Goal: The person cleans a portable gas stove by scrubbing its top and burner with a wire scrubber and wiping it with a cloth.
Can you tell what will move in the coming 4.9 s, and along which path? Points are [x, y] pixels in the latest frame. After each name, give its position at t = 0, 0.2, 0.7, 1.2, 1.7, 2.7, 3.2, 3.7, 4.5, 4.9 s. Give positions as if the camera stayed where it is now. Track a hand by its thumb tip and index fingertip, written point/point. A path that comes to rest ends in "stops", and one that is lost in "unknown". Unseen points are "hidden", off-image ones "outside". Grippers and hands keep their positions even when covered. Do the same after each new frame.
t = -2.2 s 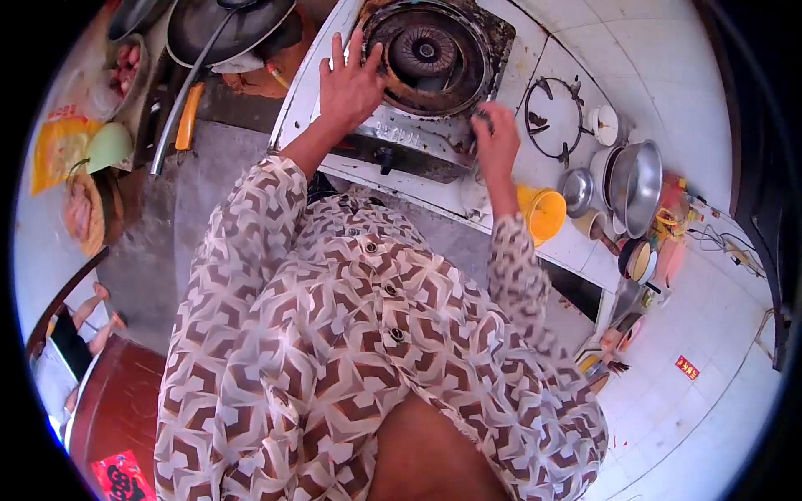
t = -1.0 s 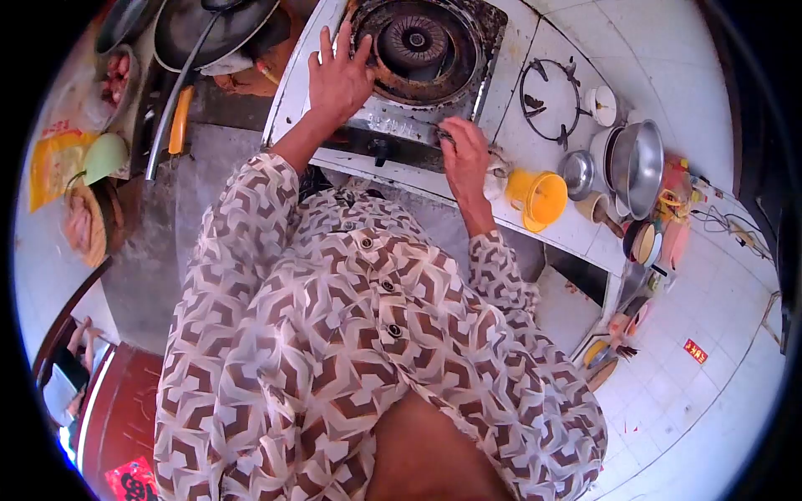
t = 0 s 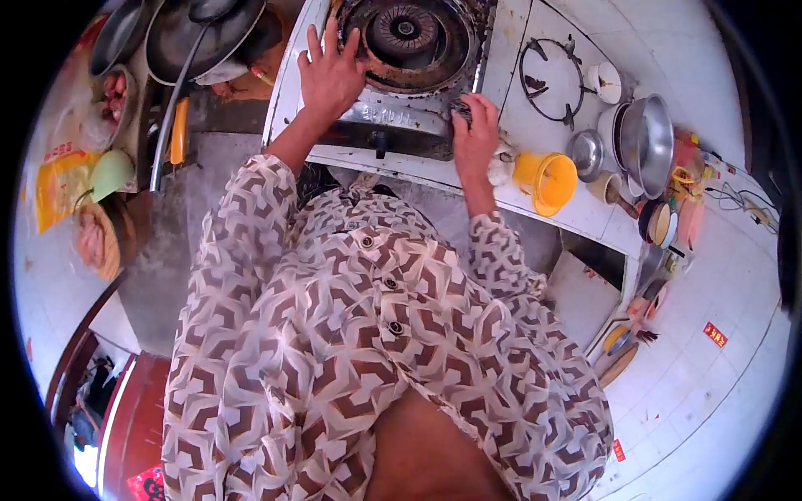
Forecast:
dark wire scrubber: [461, 111] [442, 130] [473, 93] [424, 113] [404, 111] [418, 121] [464, 132] [477, 150] [450, 126] [440, 115]
left hand: [361, 62]/[357, 33] [360, 58]/[357, 29] [358, 61]/[357, 31] [359, 60]/[357, 29] [355, 60]/[354, 31] [391, 87]/[401, 61] [402, 92]/[423, 73] [417, 92]/[428, 72] [413, 83]/[428, 60] [408, 87]/[411, 56]
right hand: [454, 120]/[462, 104] [441, 139]/[446, 122] [465, 103]/[472, 86] [418, 121]/[425, 102] [410, 122]/[413, 103] [412, 134]/[420, 118] [456, 138]/[468, 130] [470, 155]/[485, 144] [444, 134]/[456, 115] [436, 127]/[444, 104]

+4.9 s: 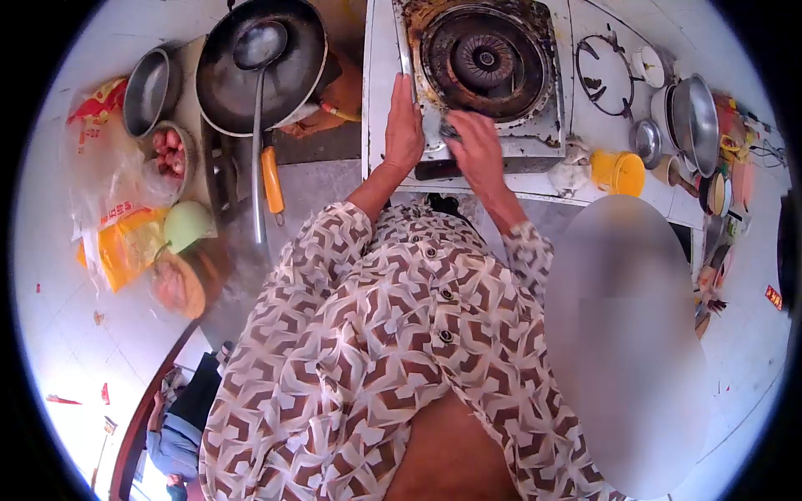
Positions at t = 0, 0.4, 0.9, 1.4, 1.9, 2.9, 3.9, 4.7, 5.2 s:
dark wire scrubber: [450, 129] [430, 148] [411, 107] [404, 45] [413, 1] [400, 16] outside [471, 55] [412, 58]
portable gas stove: [484, 80] [484, 80] [484, 80] [484, 80] [484, 80] [484, 80] [484, 80] [508, 83] [513, 85]
left hand: [414, 108]/[407, 77] [405, 121]/[397, 85] [433, 151]/[402, 111] [430, 110]/[400, 79] [443, 123]/[416, 89] [446, 125]/[419, 91] [454, 126]/[428, 93] [444, 102]/[423, 71] [435, 73]/[398, 38]
right hand: [450, 141]/[450, 117] [436, 159]/[431, 134] [416, 117]/[411, 91] [398, 55]/[396, 30] [414, 7]/outside [399, 25]/[397, 2] outside [485, 40]/[460, 37] [474, 131]/[499, 102]

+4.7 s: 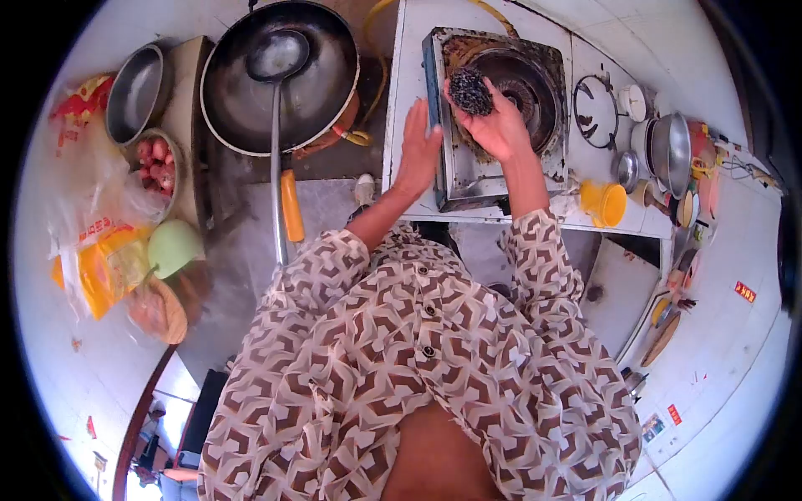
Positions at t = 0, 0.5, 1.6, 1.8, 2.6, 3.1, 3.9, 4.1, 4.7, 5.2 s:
dark wire scrubber: [470, 91] [417, 88] [416, 48] [437, 13] [416, 36] [434, 24] [406, 68] [432, 19] [428, 39] [144, 115]
portable gas stove: [500, 119] [504, 120] [474, 111] stops
left hand: [441, 131]/[422, 100] [436, 105]/[405, 68] [405, 62]/[427, 37] [427, 26]/[447, 6] [409, 44]/[424, 23] [426, 34]/[443, 16] [399, 75]/[417, 57] [424, 31]/[436, 13] [423, 55]/[433, 35] [147, 108]/[122, 121]
right hand: [484, 79]/[462, 74] [465, 158]/[489, 134] [437, 154]/[451, 133] stops

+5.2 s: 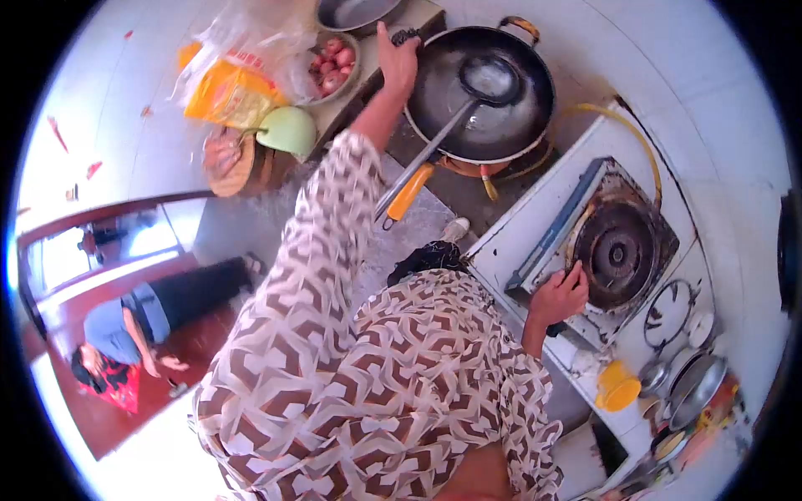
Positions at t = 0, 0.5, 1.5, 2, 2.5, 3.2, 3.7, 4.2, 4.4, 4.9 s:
dark wire scrubber: [405, 39] [574, 176] [610, 160] [628, 168] [626, 168] [666, 213] [668, 221] [625, 172] [606, 216] [649, 297]
left hand: [416, 38]/[383, 21] [572, 187]/[590, 167] [601, 166]/[618, 160] [622, 174]/[636, 170] [623, 175]/[636, 173] [659, 213]/[670, 211] [662, 223]/[676, 222] [624, 179]/[633, 166] [616, 202]/[624, 208] [579, 255]/[578, 213]
right hand: [563, 273]/[580, 261] [564, 274]/[584, 263] [559, 266]/[580, 256] [560, 265]/[581, 254] [557, 266]/[578, 256] [557, 266]/[577, 256] [555, 268]/[576, 258] [557, 272]/[574, 259] [579, 278]/[599, 266] [640, 296]/[655, 289]

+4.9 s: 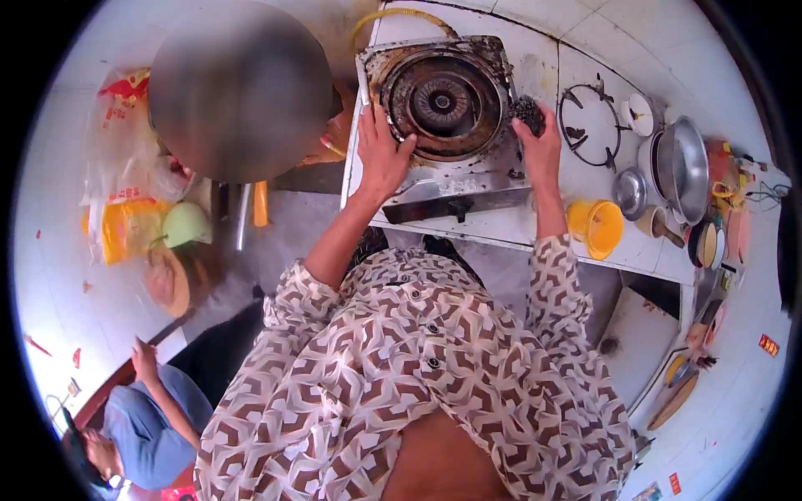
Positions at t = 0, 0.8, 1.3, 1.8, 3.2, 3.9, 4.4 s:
dark wire scrubber: [528, 115] hidden hidden [544, 124] [432, 180] [421, 77] [433, 36]
portable gas stove: [444, 124] [434, 127] [434, 127] [434, 127] [480, 132] [504, 126] [513, 124]
left hand: [412, 137]/[380, 107] [425, 165]/[411, 130] [402, 163]/[388, 136] [378, 148]/[347, 131] [439, 204]/[398, 161] [470, 207]/[423, 160] [480, 207]/[430, 161]
right hand: [514, 121]/[530, 104] [476, 61]/[474, 53] [710, 261]/[710, 263] [538, 128]/[538, 106] [442, 195]/[435, 166] [430, 87]/[421, 65] [436, 42]/[432, 21]

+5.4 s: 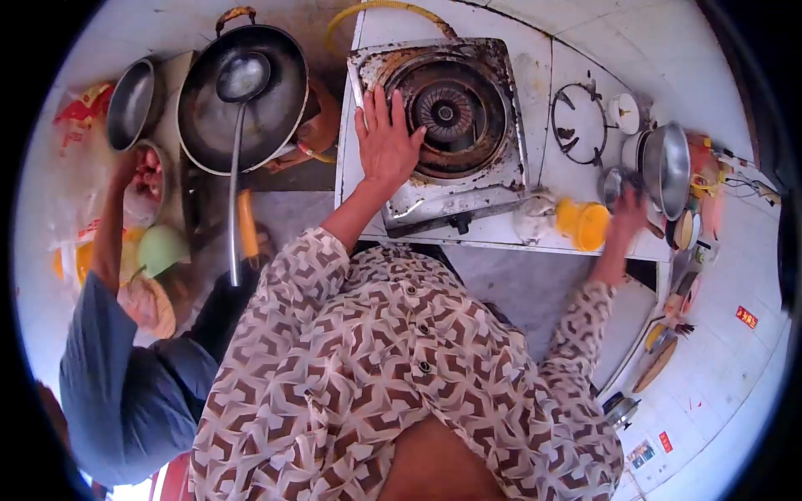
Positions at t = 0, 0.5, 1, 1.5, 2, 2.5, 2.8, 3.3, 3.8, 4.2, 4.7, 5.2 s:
dark wire scrubber: [630, 183] [430, 29] [378, 44] [425, 27] [378, 52] [372, 64] [392, 71] [449, 48] [414, 73] [428, 64] [412, 67] [388, 100]
portable gas stove: [442, 132] [441, 127] [442, 124] [453, 126] [462, 126] [471, 128] stops
left hand: [423, 130]/[396, 93] [422, 132]/[395, 93] [430, 132]/[399, 95] [445, 135]/[415, 98] [451, 135]/[427, 97] [451, 136]/[437, 100] [465, 137]/[444, 99] [471, 134]/[445, 97] [473, 135]/[451, 98] [470, 141]/[470, 114] [453, 163]/[452, 134] [431, 149]/[431, 129]
right hand: [625, 188]/[634, 180] [427, 39]/[433, 20] [392, 51]/[386, 28] [421, 38]/[419, 15] [389, 62]/[373, 44] [390, 73]/[369, 56] [406, 83]/[389, 62] [454, 54]/[451, 33] [424, 76]/[415, 56] [436, 72]/[426, 50] [423, 85]/[406, 64] [399, 103]/[386, 83]

